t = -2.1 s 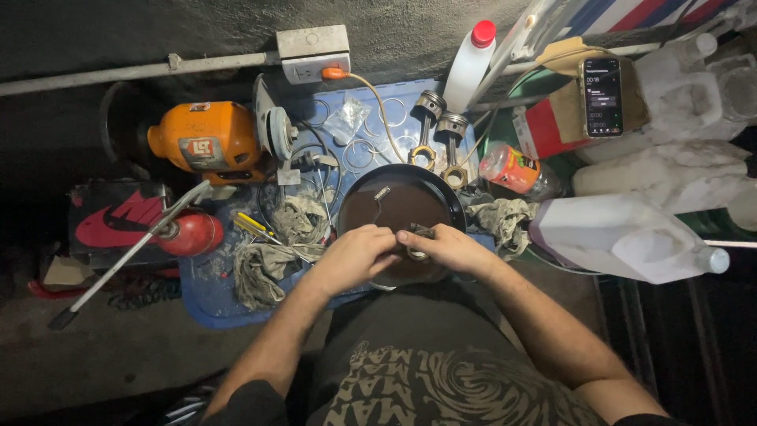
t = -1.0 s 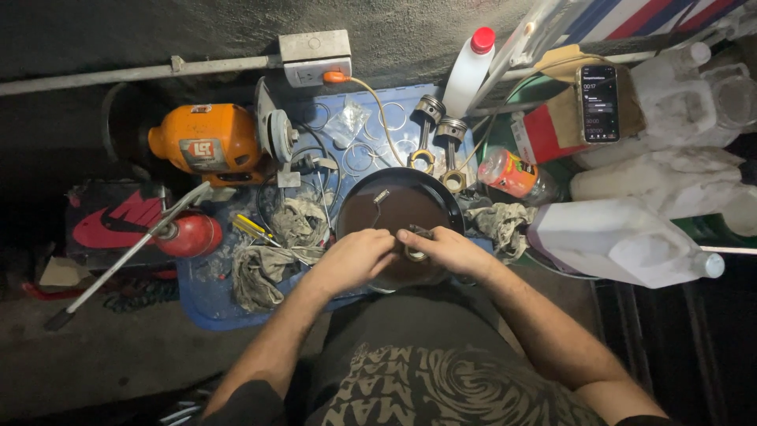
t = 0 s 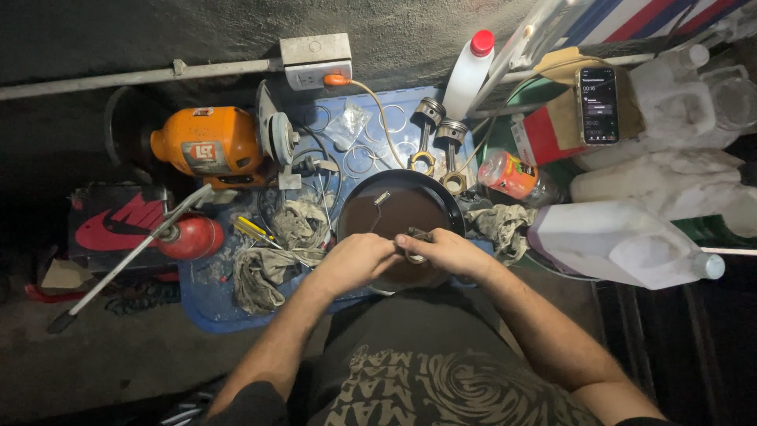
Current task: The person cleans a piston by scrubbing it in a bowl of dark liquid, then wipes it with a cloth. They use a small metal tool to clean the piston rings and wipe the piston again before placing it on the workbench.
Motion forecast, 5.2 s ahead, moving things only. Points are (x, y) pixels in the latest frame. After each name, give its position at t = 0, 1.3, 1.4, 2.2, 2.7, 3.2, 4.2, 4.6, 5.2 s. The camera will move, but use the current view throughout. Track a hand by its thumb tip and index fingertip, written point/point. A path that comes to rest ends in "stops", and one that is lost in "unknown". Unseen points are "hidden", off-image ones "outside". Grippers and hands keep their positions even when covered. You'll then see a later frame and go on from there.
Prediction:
piston with connecting rod: (412, 247) (413, 250) (412, 248) (410, 249) (410, 253) (419, 236) (402, 234) (403, 237) (405, 240)
left hand: (400, 257)/(384, 264) (393, 249)/(383, 255) (397, 235)/(385, 246) (401, 247)/(393, 251) (402, 248)/(393, 252) (418, 253)/(409, 221) (413, 253)/(395, 219) (413, 259)/(400, 224) (415, 263)/(403, 227)
right hand: (399, 241)/(425, 267) (396, 250)/(422, 272) (397, 259)/(426, 273) (393, 267)/(429, 274) (394, 269)/(426, 276) (426, 197)/(403, 218) (422, 236)/(440, 246) (424, 240)/(440, 252) (428, 247)/(441, 253)

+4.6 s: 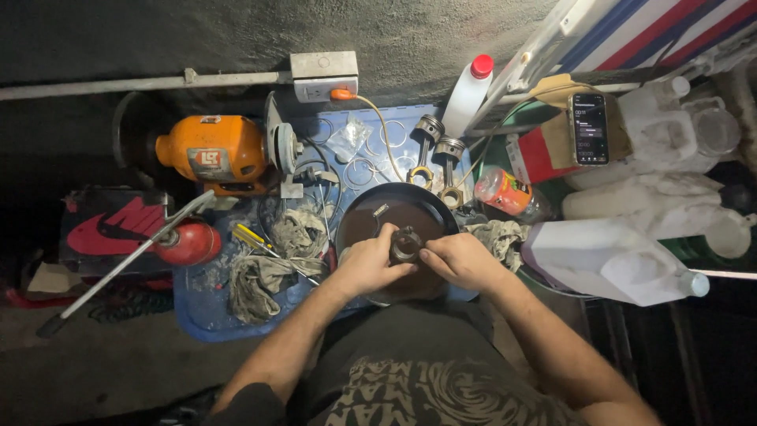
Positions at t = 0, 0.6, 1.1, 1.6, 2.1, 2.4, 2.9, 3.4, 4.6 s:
piston with connecting rod: (401, 246) (404, 250) (404, 250) (406, 253) (404, 254) (402, 252) (396, 254) (387, 252) (385, 263)
left hand: (410, 268)/(398, 234) (412, 272)/(402, 237) (410, 274)/(401, 239) (410, 274)/(401, 241) (407, 276)/(398, 242) (406, 274)/(397, 242) (402, 276)/(390, 243) (396, 274)/(382, 242) (397, 279)/(377, 252)
right hand: (422, 250)/(438, 262) (426, 257)/(438, 263) (427, 264)/(435, 263) (428, 267)/(439, 267) (425, 263)/(438, 272) (423, 261)/(436, 269) (443, 172)/(458, 171) (450, 187)/(456, 174) (418, 149)/(431, 154)

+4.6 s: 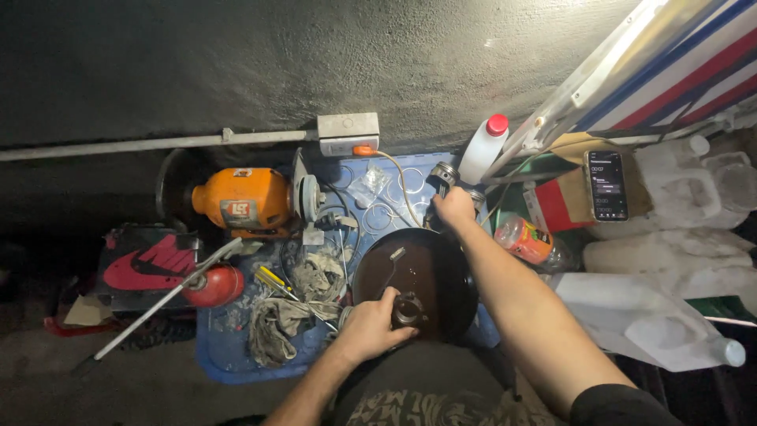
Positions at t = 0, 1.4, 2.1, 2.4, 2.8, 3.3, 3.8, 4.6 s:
piston with connecting rod: (402, 311) (401, 311) (402, 285) (413, 295) (415, 298) (418, 304) (419, 302) (426, 302)
left hand: (414, 329)/(394, 300) (412, 332)/(392, 304) (418, 309)/(395, 278) (425, 317)/(404, 285) (426, 322)/(405, 292) (427, 324)/(408, 292) (422, 325)/(409, 293) (438, 351)/(455, 313)
right hand: (435, 193)/(448, 198) (435, 209)/(446, 207) (429, 295)/(434, 290) (436, 302)/(445, 309) (438, 312)/(445, 312) (440, 313)/(442, 312) (442, 316)/(449, 316) (430, 271)/(411, 290)

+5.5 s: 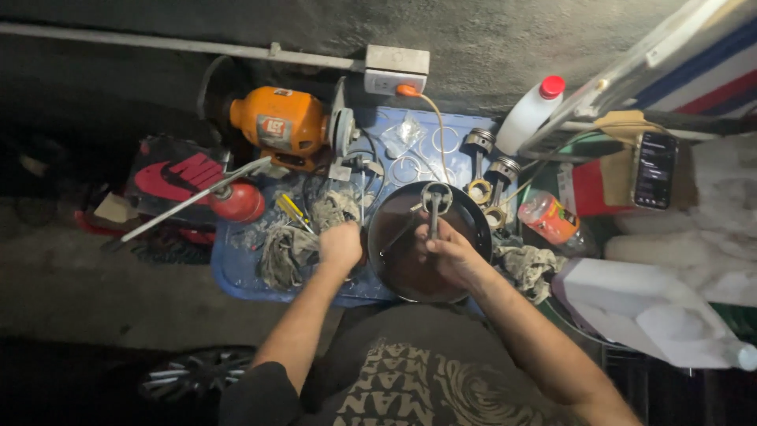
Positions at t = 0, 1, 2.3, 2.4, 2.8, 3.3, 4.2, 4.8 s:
white marker pen with teal end: hidden (358, 217) (429, 233) stops
left hand: (354, 236)/(350, 236) (374, 204)/(371, 211) (451, 242)/(438, 249) stops
right hand: (426, 249)/(420, 217) (426, 277)/(435, 218) (426, 280)/(428, 221) (427, 279)/(429, 220) (427, 281)/(427, 224) stops

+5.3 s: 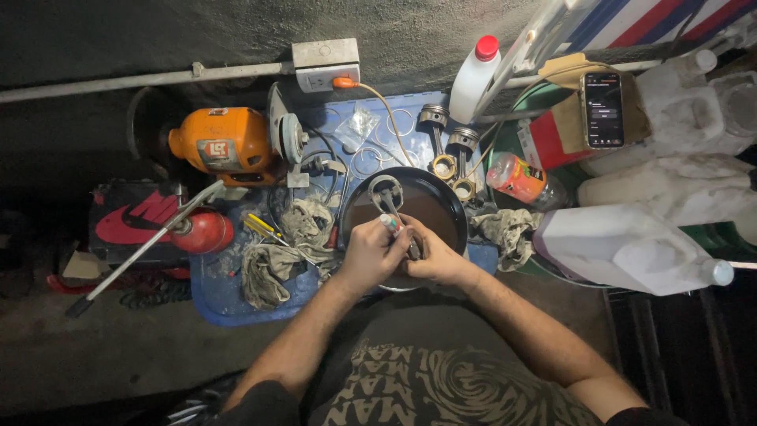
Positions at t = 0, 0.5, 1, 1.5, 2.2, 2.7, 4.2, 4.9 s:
piston with connecting rod: (396, 215) (396, 218) (380, 228) (308, 232) (312, 229) (314, 248) stops
white marker pen with teal end: (392, 224) (388, 222) (337, 219) (307, 229) (330, 237) hidden (339, 250) (339, 250)
left hand: (411, 228)/(400, 239) (408, 227)/(399, 239) (349, 223)/(353, 226) (317, 240)/(309, 242) (334, 243)/(322, 245) (365, 270)/(333, 179) (427, 270)/(408, 190) (398, 259)/(388, 182)
right hand: (399, 269)/(387, 215) (399, 272)/(386, 218) (385, 277)/(371, 224) (354, 281)/(352, 252) (436, 233)/(411, 206) (514, 254)/(494, 170) (430, 262)/(414, 185) (451, 250)/(429, 185)

